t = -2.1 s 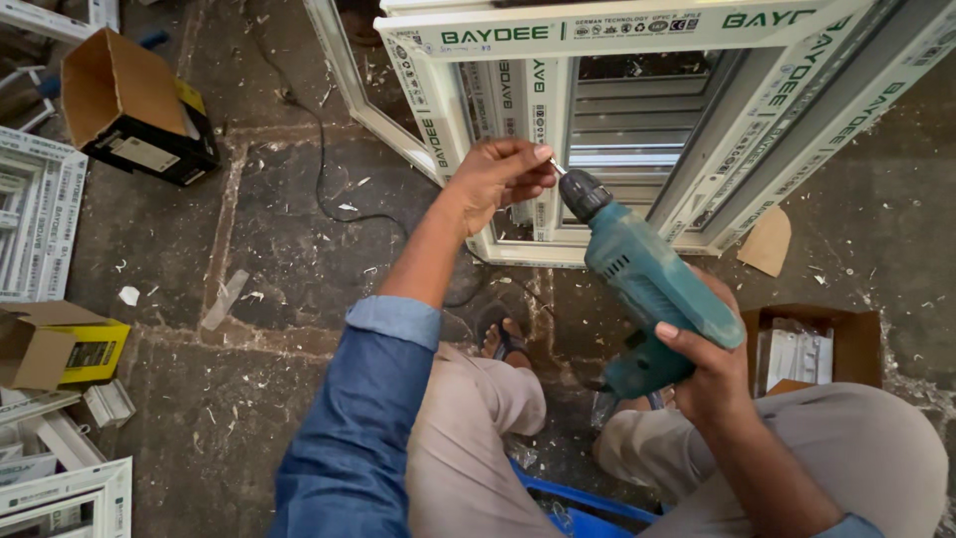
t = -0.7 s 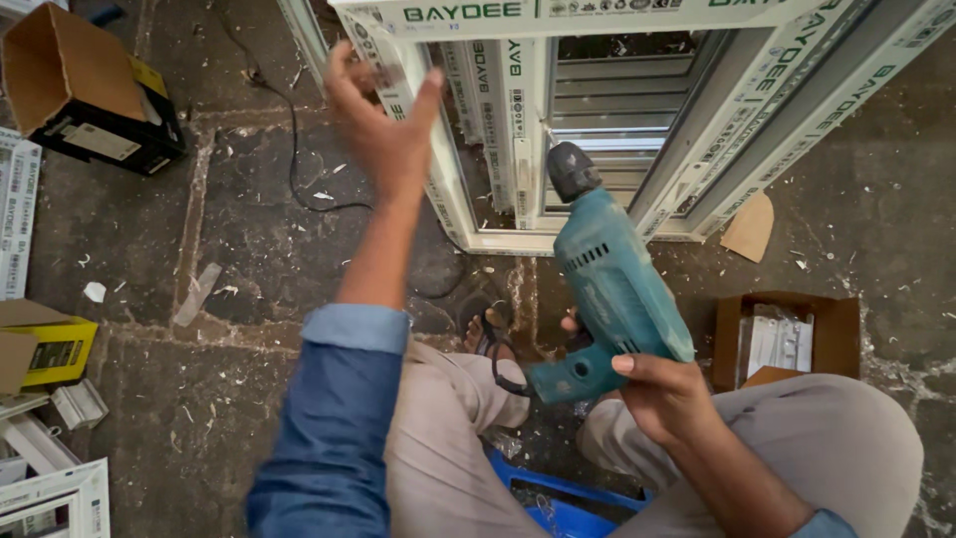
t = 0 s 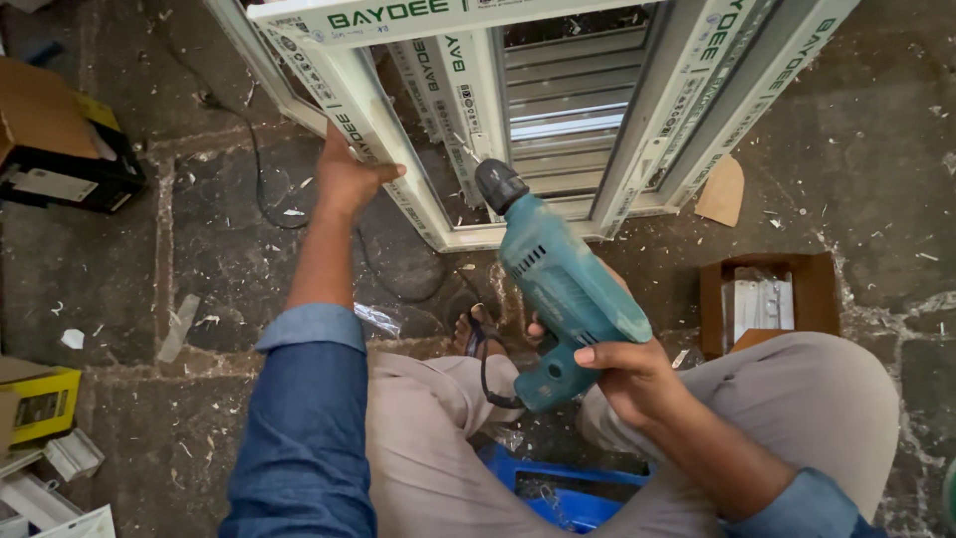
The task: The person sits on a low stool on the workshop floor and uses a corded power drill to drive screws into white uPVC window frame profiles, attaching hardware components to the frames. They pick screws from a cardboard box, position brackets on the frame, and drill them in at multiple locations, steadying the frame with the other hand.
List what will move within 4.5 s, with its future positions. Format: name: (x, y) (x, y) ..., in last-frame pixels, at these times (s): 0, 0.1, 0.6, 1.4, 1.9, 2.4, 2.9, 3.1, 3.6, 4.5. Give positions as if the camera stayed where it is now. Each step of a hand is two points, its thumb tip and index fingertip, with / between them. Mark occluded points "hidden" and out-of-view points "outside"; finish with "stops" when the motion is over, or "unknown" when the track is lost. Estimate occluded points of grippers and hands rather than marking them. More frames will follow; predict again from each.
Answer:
teal corded power drill: (565, 284) (565, 284) (562, 287) (574, 289) (591, 271) (599, 271) (610, 281) (617, 278) (616, 279) (576, 281)
white uPVC window frame with green lettering: (500, 120) (499, 119) (495, 123) (539, 120) (531, 134) stops
white sliding window sash: (545, 112) (545, 112) (543, 115) (554, 111) (549, 106) (554, 109) (560, 111) (574, 107) (564, 114) (528, 140)
small metal screw: (460, 142) (460, 141) (454, 144) (477, 149) (515, 139) (533, 146) (533, 156) (540, 150) (543, 157) (513, 157)
left hand: (401, 170)/(349, 110) (398, 176)/(360, 116) (405, 167)/(365, 135) (432, 152)/(386, 118) (377, 103)/(360, 105) (492, 118)/(456, 106) (501, 85)/(469, 98) (514, 83)/(480, 96) (509, 100)/(464, 115) (513, 144)/(511, 159)
right hand: (582, 360)/(573, 259) (582, 359)/(572, 262) (582, 365)/(574, 261) (588, 364)/(581, 261) (587, 351)/(603, 248) (595, 348)/(618, 250) (614, 367)/(629, 266) (621, 361)/(635, 261) (617, 357)/(633, 261) (565, 356)/(605, 267)

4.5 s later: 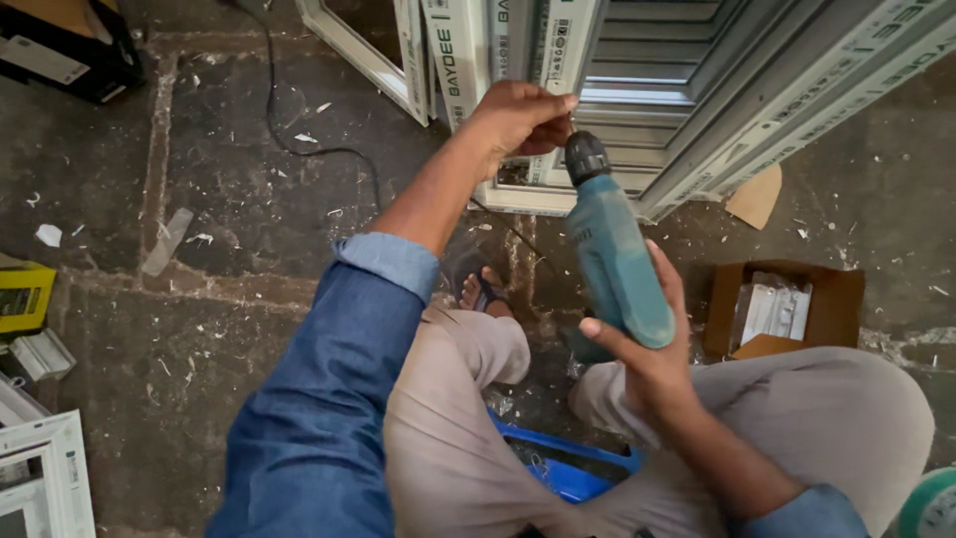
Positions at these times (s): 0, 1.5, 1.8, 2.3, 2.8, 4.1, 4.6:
teal corded power drill: (615, 257) (620, 274) (618, 277) (614, 277) stops
small metal screw: (572, 114) (593, 169) (588, 172) (585, 173) (586, 175) (585, 180) (583, 182)
left hand: (570, 101)/(562, 117) (557, 106)/(547, 102) (552, 110)/(553, 102) (566, 113)/(558, 110) (561, 111)/(560, 106) (559, 121)/(556, 97) (557, 121)/(555, 99)
right hand: (590, 331)/(647, 247) (597, 327)/(643, 265) (595, 329)/(642, 265) stops

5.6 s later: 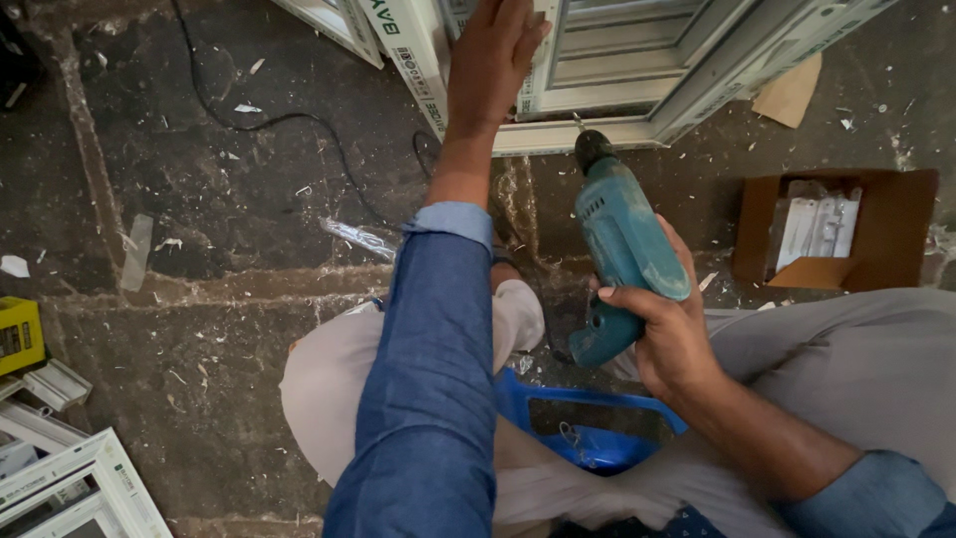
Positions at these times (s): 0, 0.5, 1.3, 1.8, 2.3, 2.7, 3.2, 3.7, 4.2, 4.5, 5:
teal corded power drill: (624, 239) (625, 238) (626, 235) (587, 182) (586, 179) (582, 170) (578, 167) stops
small white window latch: (539, 18) (536, 12) (543, 12) outside outside outside outside outside outside (552, 2) (551, 4)
small metal screw: (577, 117) (577, 114) (572, 100) (567, 21) (560, 20) (557, 9) stops
left hand: (545, 22)/outside (545, 20)/outside (553, 17)/(522, 8) (558, 13)/outside (561, 13)/outside (560, 17)/outside (556, 16)/outside (555, 12)/outside (554, 16)/outside (556, 18)/outside (552, 17)/outside
right hand: (610, 301)/(655, 217) (609, 303)/(656, 217) (605, 307)/(658, 214) (549, 269)/(629, 186) (556, 262)/(625, 181) (550, 252)/(620, 173) (546, 248)/(615, 168) (545, 247)/(610, 168) (546, 239)/(611, 169) (538, 237)/(608, 171) (536, 235)/(606, 166)

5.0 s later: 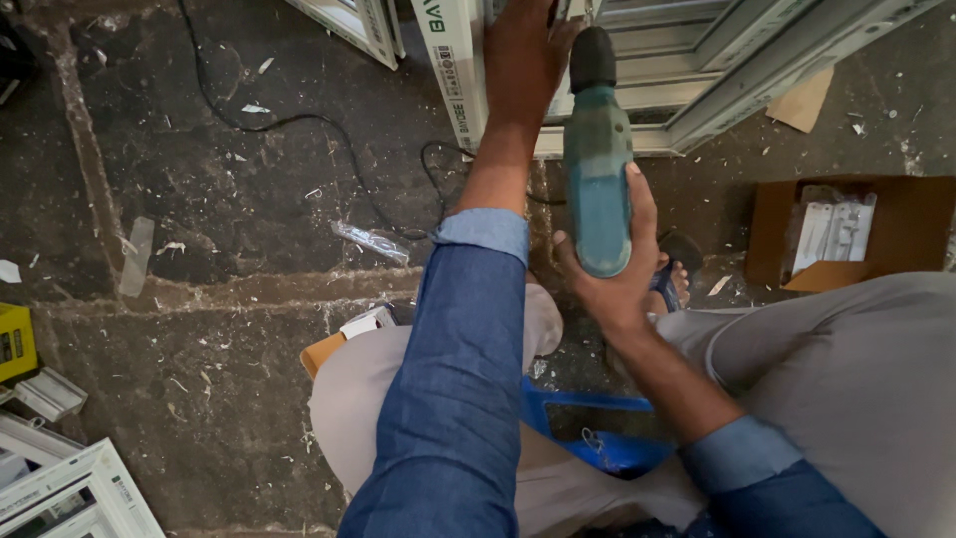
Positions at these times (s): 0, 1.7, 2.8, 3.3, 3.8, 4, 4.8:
teal corded power drill: (599, 169) (615, 150) (596, 154) (594, 156) (684, 183) (780, 160) (785, 189)
white sliding window sash: (651, 39) (651, 39) (651, 39) (651, 39) (651, 39) (625, 39) (629, 22)
small white window latch: (575, 7) hidden hidden hidden hidden (559, 33) (521, 22)
right hand: (560, 238)/(635, 169) (608, 223)/(645, 147) (576, 221)/(618, 140) (571, 220)/(625, 141) (648, 280)/(725, 168) (749, 262)/(834, 127) (767, 273)/(824, 155)

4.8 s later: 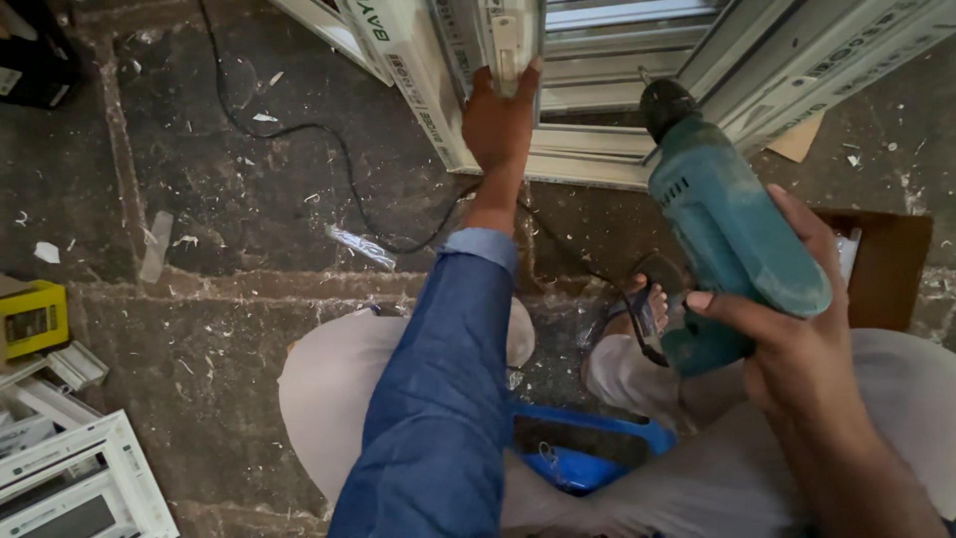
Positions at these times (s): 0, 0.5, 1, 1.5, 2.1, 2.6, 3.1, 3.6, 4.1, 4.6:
teal corded power drill: (726, 224) (695, 224) (683, 228) (679, 234) (669, 240) (659, 239) (669, 219) (708, 193) (669, 232) (648, 237)
white sliding window sash: (595, 52) (616, 54) (619, 57) (629, 56) (617, 61) (614, 70) (629, 10) stops
small white window latch: (506, 45) (555, 41) (549, 48) (536, 54) (533, 55) (537, 58) hidden hidden hidden hidden
left hand: (540, 66)/(495, 72) (579, 62)/(531, 57) (562, 17)/outside (541, 18)/(521, 13) (530, 64)/(513, 34) (536, 61)/(517, 30) (426, 102)/(423, 109) (357, 347)/(358, 342) (386, 322)/(379, 331) (370, 330)/(366, 333)
right hand: (701, 306)/(769, 193) (676, 301)/(728, 194) (670, 292)/(716, 189) (660, 295)/(706, 191) (654, 298)/(694, 199) (647, 294)/(681, 200) (664, 258)/(691, 176) (713, 214)/(718, 191) (665, 259)/(681, 186) (639, 271)/(663, 185)

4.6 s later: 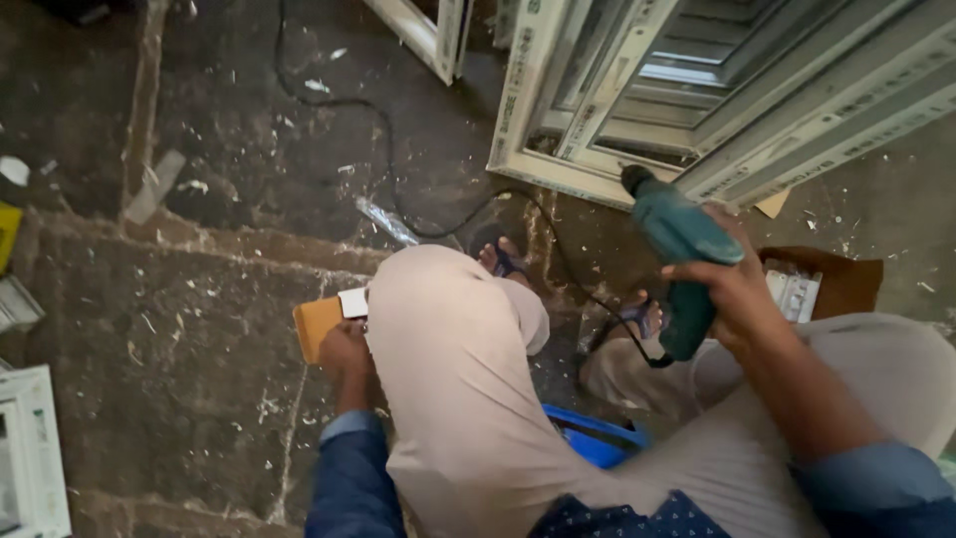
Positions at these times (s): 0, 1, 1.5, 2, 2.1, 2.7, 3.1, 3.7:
teal corded power drill: (683, 247) (694, 215) (660, 234) (662, 235) (663, 238) (627, 251) (641, 244) (650, 235)
small metal screw: hidden (615, 32) (573, 84) (581, 85) (577, 91) (547, 115) (562, 107) (571, 97)
left hand: (362, 322)/(356, 325) (628, 41)/(623, 21) (589, 47)/(579, 62) (588, 67)/(576, 92) (581, 75)/(571, 98) (550, 102)/(550, 120) (561, 88)/(560, 105) (574, 76)/(569, 97)
right hand: (673, 274)/(700, 206) (664, 273)/(718, 194) (637, 317)/(696, 225) (640, 316)/(694, 227) (645, 314)/(694, 227) (622, 304)/(642, 233) (632, 310)/(652, 234) (634, 302)/(668, 226)

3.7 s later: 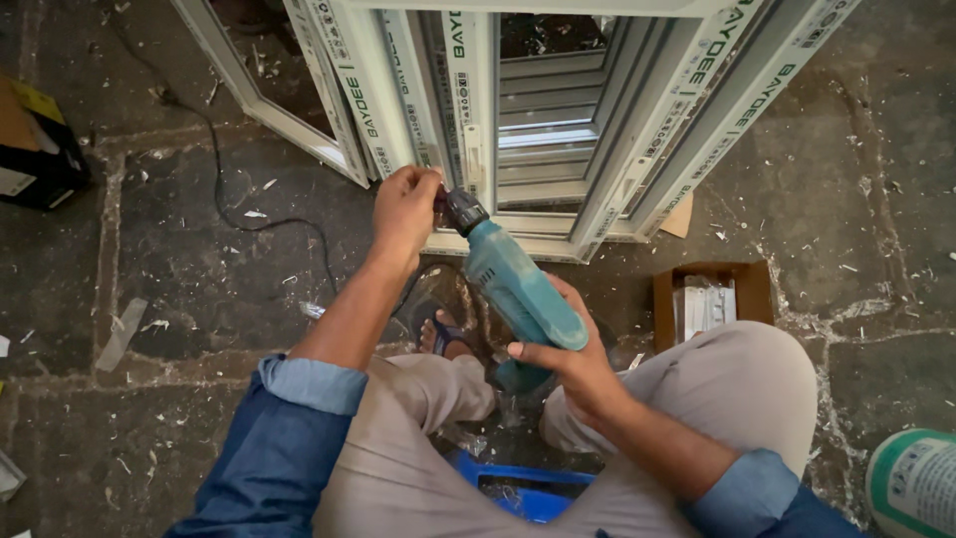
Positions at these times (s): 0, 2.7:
teal corded power drill: (518, 291) (507, 313)
small metal screw: (441, 187) (439, 238)
right hand: (515, 355)/(537, 279) (504, 363)/(517, 295)

